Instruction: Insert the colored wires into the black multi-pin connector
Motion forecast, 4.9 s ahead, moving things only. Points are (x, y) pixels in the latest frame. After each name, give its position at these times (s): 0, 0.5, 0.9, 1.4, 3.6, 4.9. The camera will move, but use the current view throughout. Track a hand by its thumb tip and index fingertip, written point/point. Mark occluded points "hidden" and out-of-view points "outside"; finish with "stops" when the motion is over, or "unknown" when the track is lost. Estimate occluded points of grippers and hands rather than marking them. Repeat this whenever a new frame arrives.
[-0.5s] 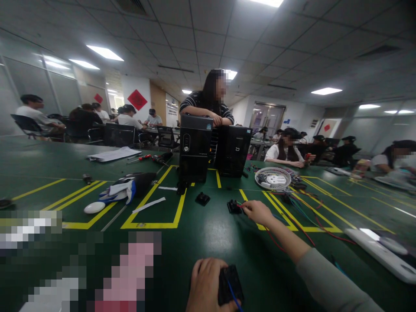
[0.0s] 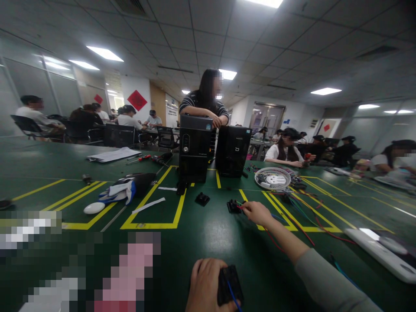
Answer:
red wire: (266, 232) (263, 235) (261, 225) (265, 232) stops
dark blue wire: (235, 298) (235, 298) (235, 298) (235, 298) (250, 295) (247, 303)
right hand: (241, 211)/(242, 208) (238, 210)/(239, 208) (236, 207)/(237, 206) (241, 206)/(240, 203) (248, 297)/(243, 302) (249, 306)/(241, 305)

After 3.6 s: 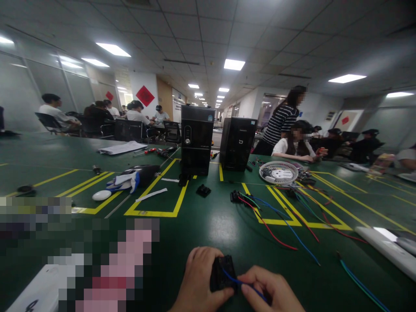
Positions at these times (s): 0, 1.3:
right hand: (241, 286)/(237, 290) (243, 294)/(235, 293)

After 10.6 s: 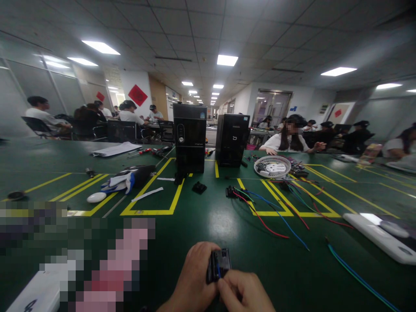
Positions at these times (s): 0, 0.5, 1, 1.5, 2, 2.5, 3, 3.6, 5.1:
right hand: (220, 282)/(230, 301) (220, 286)/(225, 308) (220, 285)/(227, 304) (221, 282)/(228, 300) (220, 280)/(227, 298) (220, 286)/(217, 306) (219, 281)/(215, 304) (219, 280)/(216, 304) (227, 276)/(229, 300)

